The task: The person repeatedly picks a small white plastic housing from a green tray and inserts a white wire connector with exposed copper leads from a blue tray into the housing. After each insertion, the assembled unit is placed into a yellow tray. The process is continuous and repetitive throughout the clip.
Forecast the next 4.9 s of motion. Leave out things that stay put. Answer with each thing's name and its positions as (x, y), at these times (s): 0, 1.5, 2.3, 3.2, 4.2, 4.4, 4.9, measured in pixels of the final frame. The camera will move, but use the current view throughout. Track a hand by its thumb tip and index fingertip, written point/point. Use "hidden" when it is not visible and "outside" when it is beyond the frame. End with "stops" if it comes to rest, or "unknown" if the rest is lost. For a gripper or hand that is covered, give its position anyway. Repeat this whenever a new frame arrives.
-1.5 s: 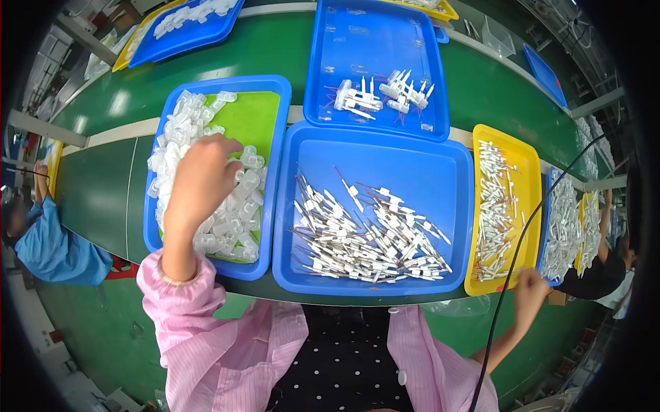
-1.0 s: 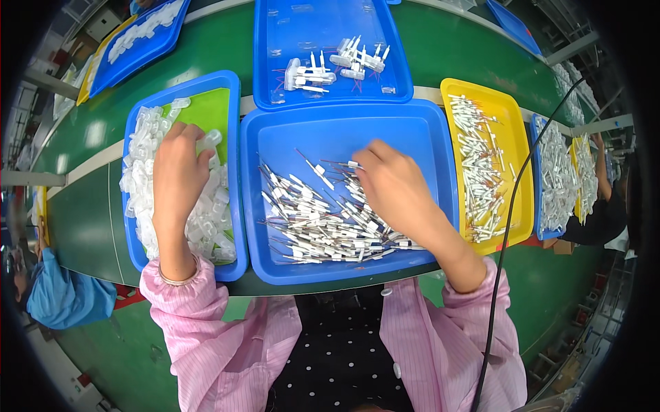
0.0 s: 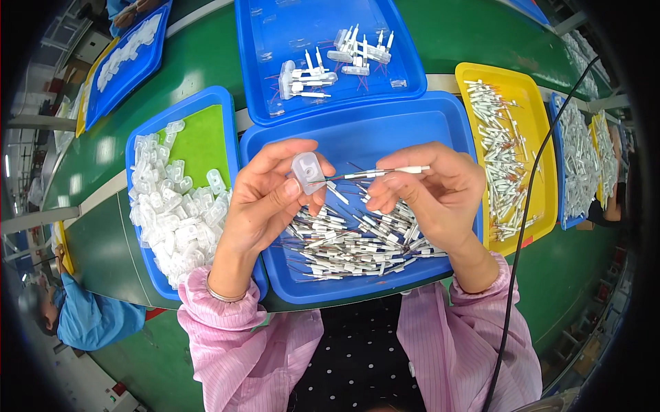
translucent plastic housing: (307, 172) (329, 187) (301, 166) (310, 182) (313, 182) stops
white wire connector with tab: (392, 171) (351, 186) (339, 159) (343, 182) (351, 182) stops
thin white wire connector: hidden hidden hidden (402, 196) (371, 220) (371, 217) (360, 206)
left hand: (295, 183)/(309, 139) (332, 204)/(329, 179) (302, 178)/(299, 153) (300, 196)/(320, 162) (306, 196)/(320, 163) (308, 197)/(321, 163) (311, 200)/(320, 164)
right hand: (386, 178)/(384, 164) (364, 188)/(362, 183) (498, 132)/(496, 127) (400, 202)/(399, 187) (395, 238)/(391, 219) (393, 236)/(393, 218) (377, 223)/(373, 207)

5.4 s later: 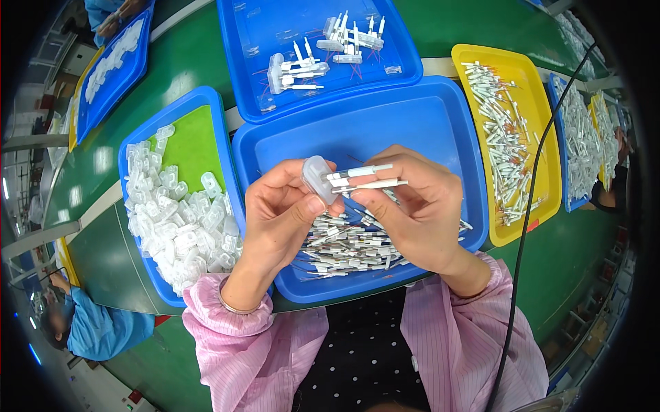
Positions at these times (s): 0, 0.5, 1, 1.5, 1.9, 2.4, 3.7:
translucent plastic housing: (319, 179) (325, 185) (322, 178) (243, 122) (244, 100) (270, 99) (270, 99)
white wire connector with tab: (358, 172) (368, 181) (368, 183) (263, 96) (264, 80) (288, 81) (288, 81)
thin white wire connector: (373, 185) (373, 193) (370, 191) (275, 105) (271, 90) (296, 85) (296, 85)
left hand: (322, 200)/(326, 163) (333, 202)/(325, 172) (326, 198)/(325, 169) (246, 133)/(250, 121) (255, 125)/(244, 107) (282, 124)/(241, 82) (167, 201)/(158, 200)
right hand: (359, 191)/(358, 180) (359, 190)/(359, 183) (352, 191)/(357, 184) (429, 357)/(397, 338) (568, 343)/(566, 361) (586, 320)/(587, 338) (356, 242)/(355, 237)

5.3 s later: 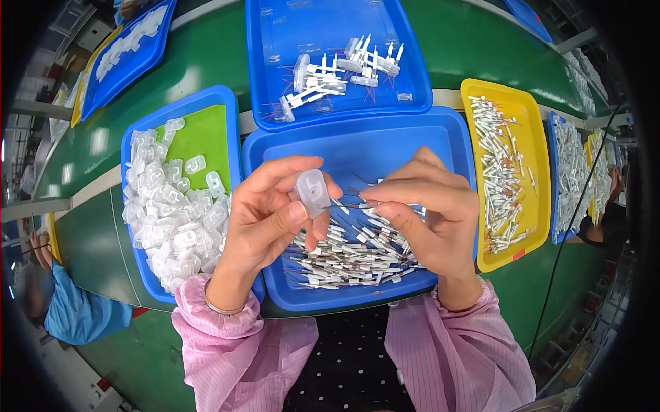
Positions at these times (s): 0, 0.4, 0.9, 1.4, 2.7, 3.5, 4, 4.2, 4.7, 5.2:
translucent plastic housing: (312, 193) (311, 200) (313, 198) (318, 201) (289, 186) (309, 186) (311, 183) (316, 188) (320, 186) (328, 191)
white wire connector with tab: (371, 205) (391, 203) (385, 210) (381, 209) (340, 182) (339, 185) (348, 181) (356, 188) (359, 179) (365, 190)
thin white wire connector: hidden hidden hidden hidden (516, 138) (392, 195) (373, 203) (360, 215) (375, 195) (373, 211)
left hand: (300, 206)/(313, 152) (297, 212)/(318, 157) (309, 213)/(324, 176) (309, 213)/(326, 181) (294, 199)/(287, 165) (300, 205)/(315, 165) (307, 201)/(314, 162) (312, 204)/(322, 167) (322, 206)/(328, 171) (331, 208)/(329, 177)
right hand: (378, 207)/(372, 193) (383, 210)/(383, 202) (380, 217)/(379, 209) (378, 219)/(377, 211) (501, 156)/(501, 152) (392, 202)/(393, 189) (392, 213)/(401, 203) (383, 224)/(380, 215) (362, 204)/(363, 191) (356, 208)/(359, 198)

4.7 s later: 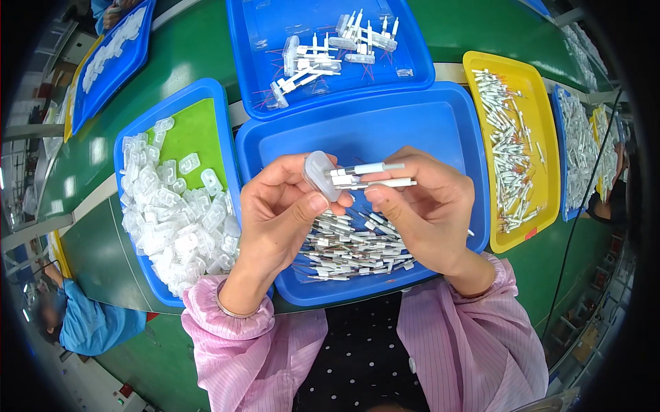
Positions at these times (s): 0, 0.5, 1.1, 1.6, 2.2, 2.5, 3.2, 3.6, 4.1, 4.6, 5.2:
translucent plastic housing: (322, 176) (332, 180) (388, 39) (383, 43) stops
white wire connector with tab: (365, 169) (373, 182) (396, 27) (370, 27) (370, 27) (370, 27) (370, 27) (370, 27) hidden hidden hidden
thin white wire connector: (384, 183) (385, 201) (408, 34) (393, 28) stops
translucent plastic housing: hidden hidden hidden (231, 146) (299, 157) (296, 160) (295, 162) (301, 162) (325, 182) (316, 188) (284, 173)
white wire connector with tab: hidden hidden hidden hidden (361, 165) (373, 159) (364, 167) (365, 172) (353, 182) (337, 186) (330, 168)
left hand: (325, 198)/(330, 159) (335, 199)/(330, 165) (213, 174)/(200, 174) (245, 151)/(224, 133) (278, 163)/(295, 128) (273, 165)/(290, 126) (273, 166)/(289, 124) (295, 181)/(294, 134) (326, 197)/(323, 157) (327, 202)/(316, 176) (292, 190)/(282, 153)
right hand: (369, 193)/(369, 178) (363, 197)/(365, 186) (415, 42)/(412, 40) (355, 200)/(347, 189) (356, 170)/(354, 158) (367, 165)/(367, 155) (369, 172)/(372, 162) (376, 177)/(371, 166) (361, 183)/(361, 180) (355, 188)/(355, 187) (469, 109)/(466, 101)

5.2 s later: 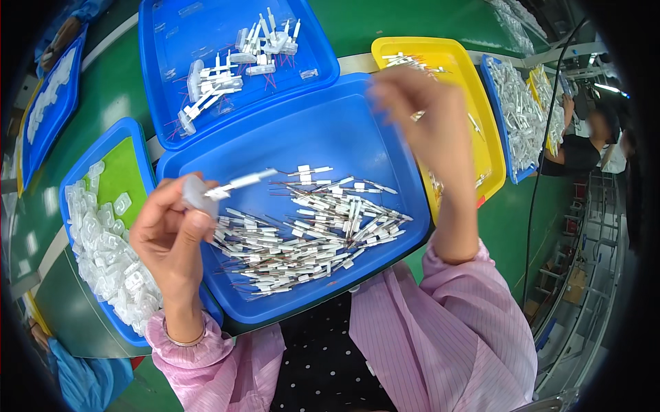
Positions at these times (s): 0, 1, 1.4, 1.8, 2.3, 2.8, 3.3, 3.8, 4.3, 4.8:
translucent plastic housing: (199, 197) (216, 183) (219, 187) (228, 191) (231, 189) (245, 164) (310, 50) (317, 66) stops
white wire connector with tab: (240, 183) (241, 164) (261, 171) (268, 171) (275, 173) (286, 139) (321, 26) (331, 46) stops
thin white wire connector: hidden (308, 181) (304, 189) (286, 185) (287, 185) (294, 153) (322, 90) (341, 50) stops
translucent plastic housing: hidden hidden hidden hidden hidden hidden (128, 194) (198, 174) (270, 189) (236, 176)
white wire connector with tab: hidden hidden hidden hidden hidden hidden hidden hidden (293, 120) (273, 203)
left hand: (204, 213)/(192, 177) (201, 201)/(213, 159) (208, 205)/(215, 164) (219, 211)/(224, 168) (232, 208)/(227, 174) (220, 185)/(195, 137) (121, 207)/(118, 191) (149, 183)/(162, 158) (277, 204)/(267, 174) (250, 187)/(233, 167)
right hand: (382, 95)/(379, 88) (306, 189)/(293, 175) (302, 190)/(292, 180) (270, 195)/(262, 177) (267, 193)/(257, 186) (269, 168)/(268, 158) (319, 41)/(327, 33) (320, 170)/(316, 167) (302, 128)/(298, 118) (280, 202)/(265, 199)

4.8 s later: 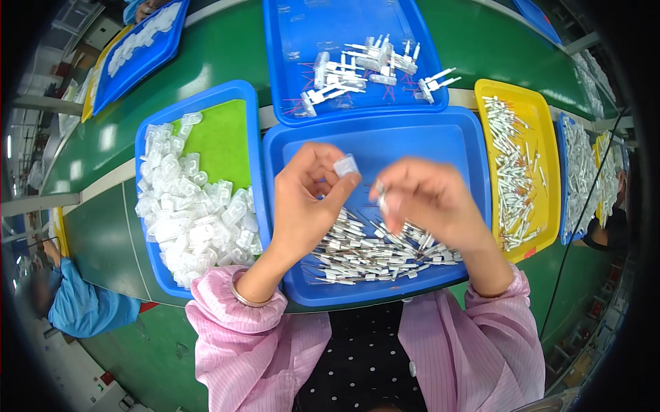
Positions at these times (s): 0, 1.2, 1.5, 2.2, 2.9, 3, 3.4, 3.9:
translucent plastic housing: (345, 167) (338, 176) (338, 178) (340, 181) (360, 189) (357, 190) (335, 178) (335, 179)
white wire connector with tab: (383, 198) (408, 176) (408, 178) (389, 187) (378, 191) (375, 193) (369, 185) (372, 182)
left hand: (356, 180)/(345, 158) (329, 189)/(341, 140) (327, 191)/(342, 143) (336, 195)/(348, 153) (359, 206)/(356, 180) (360, 208)/(357, 182) (334, 190)/(331, 158) (336, 187)/(332, 160)
right hand: (390, 199)/(376, 193) (402, 180)/(405, 169) (401, 181)/(404, 170) (398, 193)/(397, 177) (382, 192)/(385, 189) (381, 194)/(385, 194) (439, 173)/(440, 163) (529, 130)/(528, 123)

